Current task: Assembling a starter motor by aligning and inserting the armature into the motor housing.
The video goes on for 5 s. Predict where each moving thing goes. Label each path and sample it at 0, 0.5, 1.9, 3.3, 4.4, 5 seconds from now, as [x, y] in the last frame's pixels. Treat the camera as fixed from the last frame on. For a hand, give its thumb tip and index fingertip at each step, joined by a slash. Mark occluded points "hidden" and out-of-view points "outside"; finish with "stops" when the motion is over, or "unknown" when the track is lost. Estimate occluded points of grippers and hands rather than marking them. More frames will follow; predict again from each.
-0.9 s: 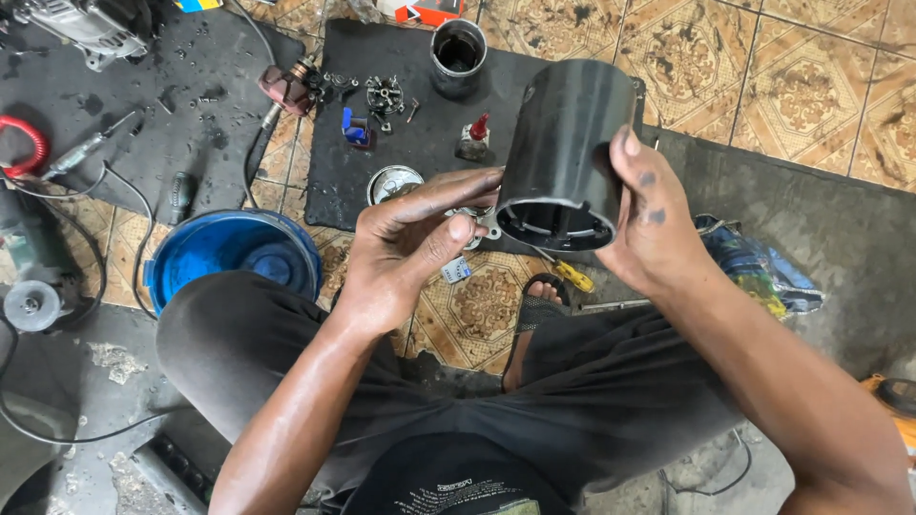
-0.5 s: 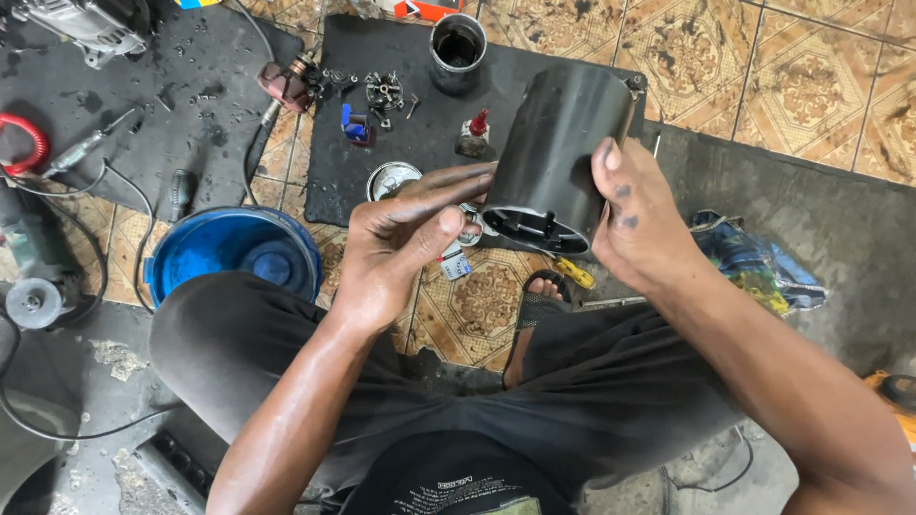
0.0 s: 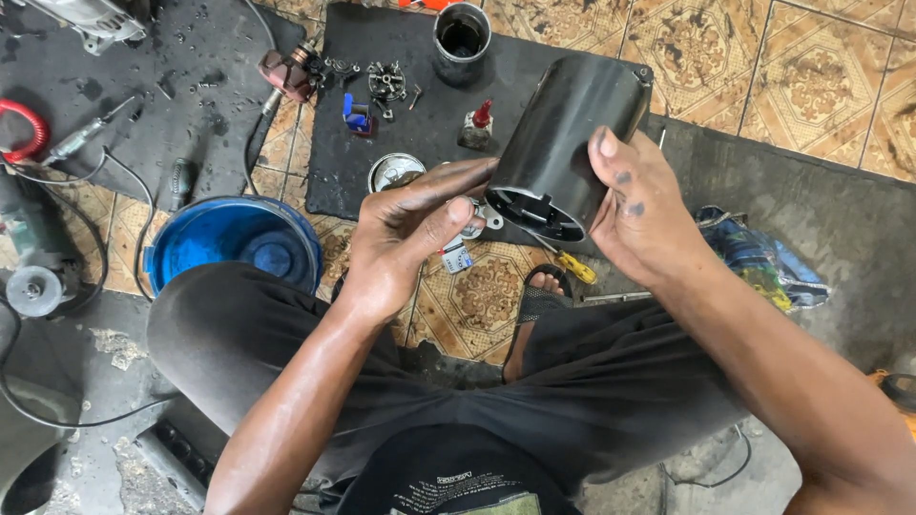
black cylindrical motor housing: [568, 147] [578, 149] [581, 154] [557, 139] [580, 125] [547, 121]
left hand: [471, 206]/[490, 170] [486, 224]/[496, 170] [488, 213]/[497, 166] [454, 242]/[462, 239] stops
right hand: [604, 140]/[568, 125] [592, 165]/[580, 128] [586, 178]/[582, 136] [564, 189]/[566, 98] [610, 108]/[585, 98] [573, 110]/[568, 112]

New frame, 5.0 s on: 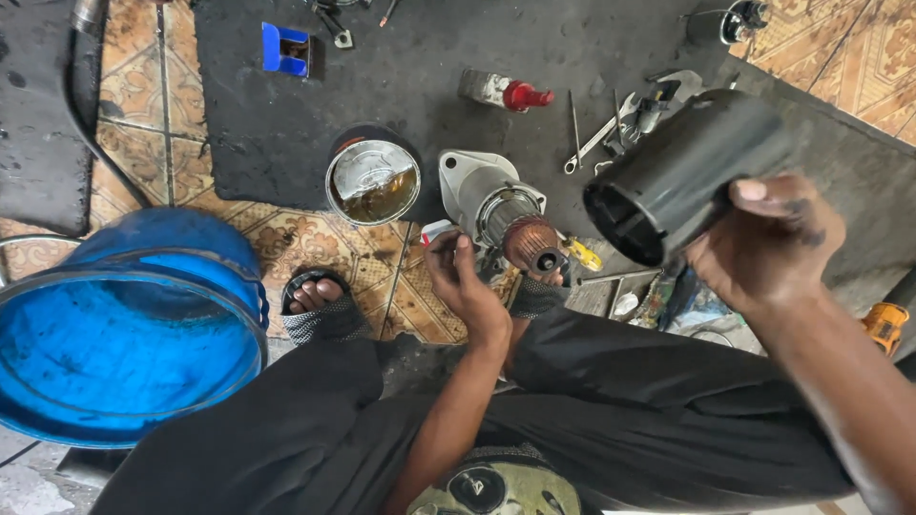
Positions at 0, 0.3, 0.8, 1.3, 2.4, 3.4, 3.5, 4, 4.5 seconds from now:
black cylindrical motor housing: [687, 177] [651, 259] [585, 331] [590, 365] [690, 378] [608, 348] [599, 351] [574, 317] [538, 266]
left hand: [461, 245]/[463, 235] [470, 242]/[467, 235] [471, 245]/[486, 234] [474, 258]/[472, 236] [463, 245]/[483, 234] [463, 251]/[452, 237] [462, 249]/[451, 238] [467, 252]/[458, 244] [459, 257]/[488, 257]
right hand: [750, 191]/[731, 179] [640, 318]/[718, 201] [581, 392]/[585, 363] [609, 437]/[589, 387] [688, 418]/[738, 336] [596, 414]/[686, 361] [587, 410]/[663, 364] [560, 368]/[637, 331] [519, 314]/[566, 256]

